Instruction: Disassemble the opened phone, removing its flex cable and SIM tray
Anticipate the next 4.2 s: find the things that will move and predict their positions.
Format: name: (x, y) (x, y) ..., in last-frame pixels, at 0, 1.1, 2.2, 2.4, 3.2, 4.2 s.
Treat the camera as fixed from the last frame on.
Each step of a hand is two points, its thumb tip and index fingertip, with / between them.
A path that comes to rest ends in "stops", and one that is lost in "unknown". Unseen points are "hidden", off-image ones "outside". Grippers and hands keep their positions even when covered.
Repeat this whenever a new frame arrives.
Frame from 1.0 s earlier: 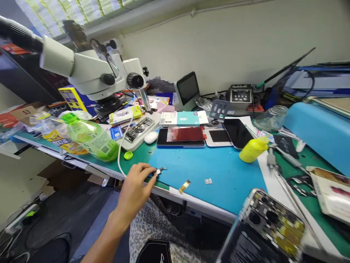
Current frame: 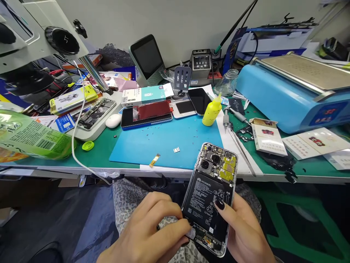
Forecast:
opened Huawei phone: (210, 199) (208, 204) (204, 199) (202, 187) (172, 174) (167, 171)
small silver and black phone module: (192, 232) hidden hidden hidden (186, 242) (185, 239)
left hand: (181, 230)/(188, 227) (197, 226)/(184, 216) (210, 230)/(212, 254) (207, 228)/(214, 228) (175, 190)/(175, 184) (172, 189)/(174, 183)
right hand: (216, 196)/(207, 183) (213, 201)/(208, 191) (212, 224)/(201, 203) (202, 229)/(200, 210) (194, 230)/(194, 225) (195, 228)/(190, 213)

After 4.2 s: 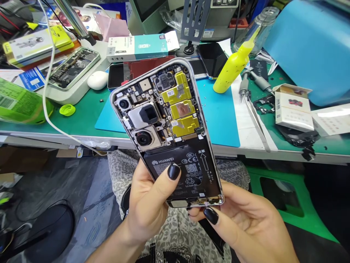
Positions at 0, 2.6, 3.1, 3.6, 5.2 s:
opened Huawei phone: (170, 139) (163, 157) (172, 157) (174, 157) (195, 169)
small silver and black phone module: (179, 203) (181, 210) (175, 228) (172, 222) hidden
left hand: (177, 161)/(177, 154) (165, 166)/(152, 147) (181, 160)/(174, 148) (178, 158)/(184, 149) (223, 195)/(204, 151)

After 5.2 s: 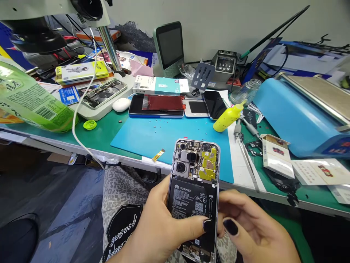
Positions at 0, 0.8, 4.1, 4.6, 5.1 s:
opened Huawei phone: (194, 201) (200, 210) (215, 226) (208, 227) (218, 225)
left hand: (215, 228)/(202, 185) (198, 189)/(213, 212) (195, 188)/(194, 212) (190, 189)/(188, 205) (202, 218)/(199, 248)
right hand: (217, 214)/(215, 200) (212, 200)/(203, 180) unknown

